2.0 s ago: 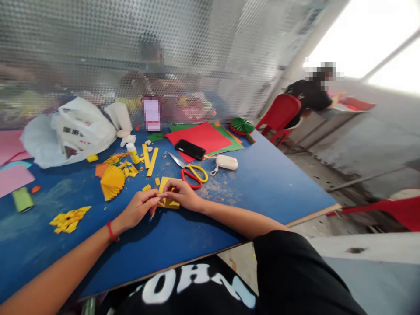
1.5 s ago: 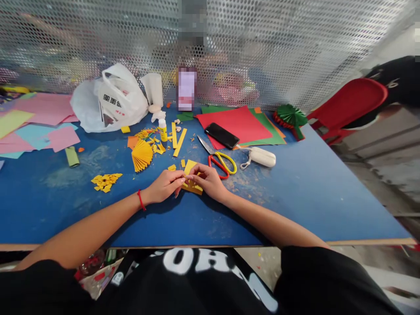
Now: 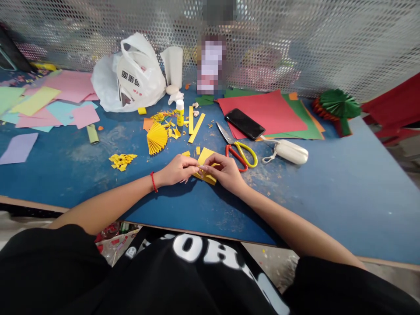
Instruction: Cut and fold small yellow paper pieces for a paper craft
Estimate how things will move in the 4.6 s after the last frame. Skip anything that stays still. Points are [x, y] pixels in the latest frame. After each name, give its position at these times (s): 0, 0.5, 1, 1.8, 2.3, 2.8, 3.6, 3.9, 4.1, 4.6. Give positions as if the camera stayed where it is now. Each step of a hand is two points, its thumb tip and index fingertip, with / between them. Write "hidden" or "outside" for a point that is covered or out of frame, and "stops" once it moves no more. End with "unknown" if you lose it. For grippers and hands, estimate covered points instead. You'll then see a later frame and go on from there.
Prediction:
small folded yellow paper strip: [205, 177] [204, 175] [200, 171] [197, 182] [198, 179] [204, 171] [199, 174] [203, 177] stops
left hand: [198, 168]/[198, 176] [199, 168]/[200, 177] [202, 177]/[197, 187] [195, 188]/[184, 192] [201, 185]/[185, 189] [203, 169]/[193, 181] [201, 161]/[190, 174] [204, 166]/[192, 177] [205, 166]/[192, 177] [204, 170]/[194, 179]
right hand: [200, 167]/[205, 169] [201, 167]/[206, 166] [198, 179]/[203, 187] [197, 186]/[205, 189] [198, 183]/[203, 189] [197, 175]/[196, 180] [199, 176]/[202, 169] [207, 175]/[200, 174] stops

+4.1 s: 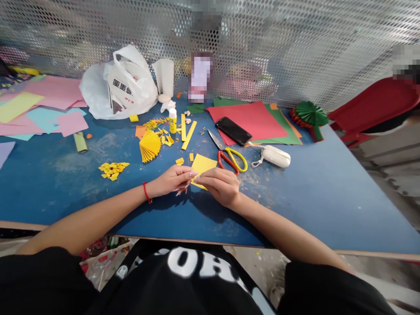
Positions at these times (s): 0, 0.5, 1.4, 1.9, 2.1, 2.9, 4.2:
left hand: [200, 173]/[187, 184] [199, 177]/[189, 186] [189, 189]/[182, 190] [195, 188]/[186, 194] [199, 187]/[186, 192] [199, 188]/[185, 196] [198, 170]/[190, 184]
right hand: [202, 183]/[195, 182] [202, 183]/[194, 183] [199, 187]/[192, 189] [195, 184]/[194, 188] [196, 183]/[196, 187] [193, 190]/[193, 184] [198, 169]/[198, 180]

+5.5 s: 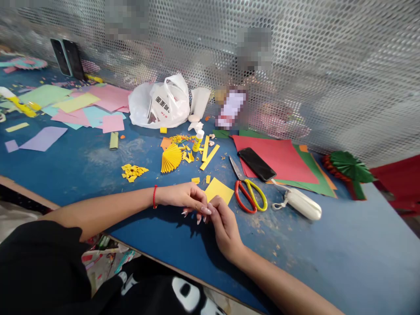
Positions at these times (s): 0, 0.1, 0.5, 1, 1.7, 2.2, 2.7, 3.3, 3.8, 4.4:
small folded yellow paper strip: hidden hidden hidden hidden hidden hidden hidden hidden [293, 87] [281, 89]
scissors with red and yellow handles: [245, 187] [245, 187] [245, 187] [245, 187] [243, 185] hidden hidden [337, 141] [316, 142] [300, 145]
left hand: [213, 213]/[202, 216] [211, 215]/[202, 219] [209, 224]/[204, 227] [213, 229]/[204, 226] [217, 210]/[206, 208] unknown
right hand: [211, 206]/[207, 217] [210, 208]/[206, 219] [208, 212]/[207, 224] [210, 213]/[211, 224] [239, 181]/[245, 179] unknown

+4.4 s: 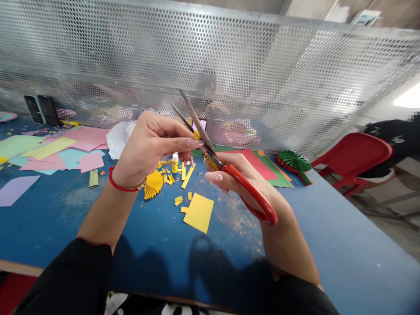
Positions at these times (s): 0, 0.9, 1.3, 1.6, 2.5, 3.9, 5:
small folded yellow paper strip: [197, 136] [191, 138] [190, 138] [190, 138] [187, 139] hidden [206, 156]
scissors with red and yellow handles: [217, 161] [213, 163] [212, 162] [212, 161] [228, 152] [209, 183] [209, 183]
left hand: [204, 143]/[201, 145] [200, 146]/[191, 149] [198, 145]/[189, 149] [198, 143]/[187, 149] [193, 144]/[185, 150] [137, 135]/[132, 162] unknown
right hand: [199, 178]/[224, 180] [196, 182]/[225, 184] [197, 181]/[228, 186] [197, 180]/[225, 185] [209, 160]/[236, 176] [206, 156]/[209, 162] [207, 157]/[206, 158]

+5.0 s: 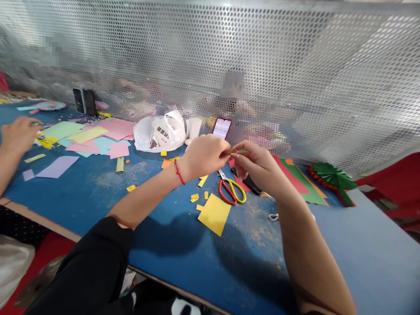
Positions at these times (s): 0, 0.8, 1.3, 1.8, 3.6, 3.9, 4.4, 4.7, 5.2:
small folded yellow paper strip: [233, 156] [228, 168] [222, 166] [218, 162] [237, 149] [235, 148] [231, 147] [224, 153] [219, 152]
right hand: [233, 157]/[232, 158] [230, 168]/[232, 170] [223, 166]/[223, 170] [219, 165]/[218, 167] [235, 147]/[234, 156] [231, 149]/[233, 160] [232, 146]/[234, 153] [225, 150]/[226, 154] [222, 156]/[225, 158]

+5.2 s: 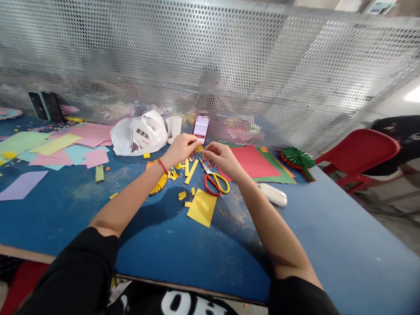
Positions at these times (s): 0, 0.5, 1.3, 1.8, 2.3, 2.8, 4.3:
left hand: [205, 142]/[195, 153] [205, 144]/[202, 152] [197, 147]/[197, 152] [200, 151]/[199, 156] [201, 151]/[198, 156] [206, 154]/[201, 156] [207, 148]/[203, 154]
right hand: [202, 153]/[206, 154] [205, 146]/[209, 149] [206, 151]/[203, 150] [206, 150]/[206, 153] [209, 149]/[208, 150] [210, 148]/[206, 151] [212, 146]/[208, 150]

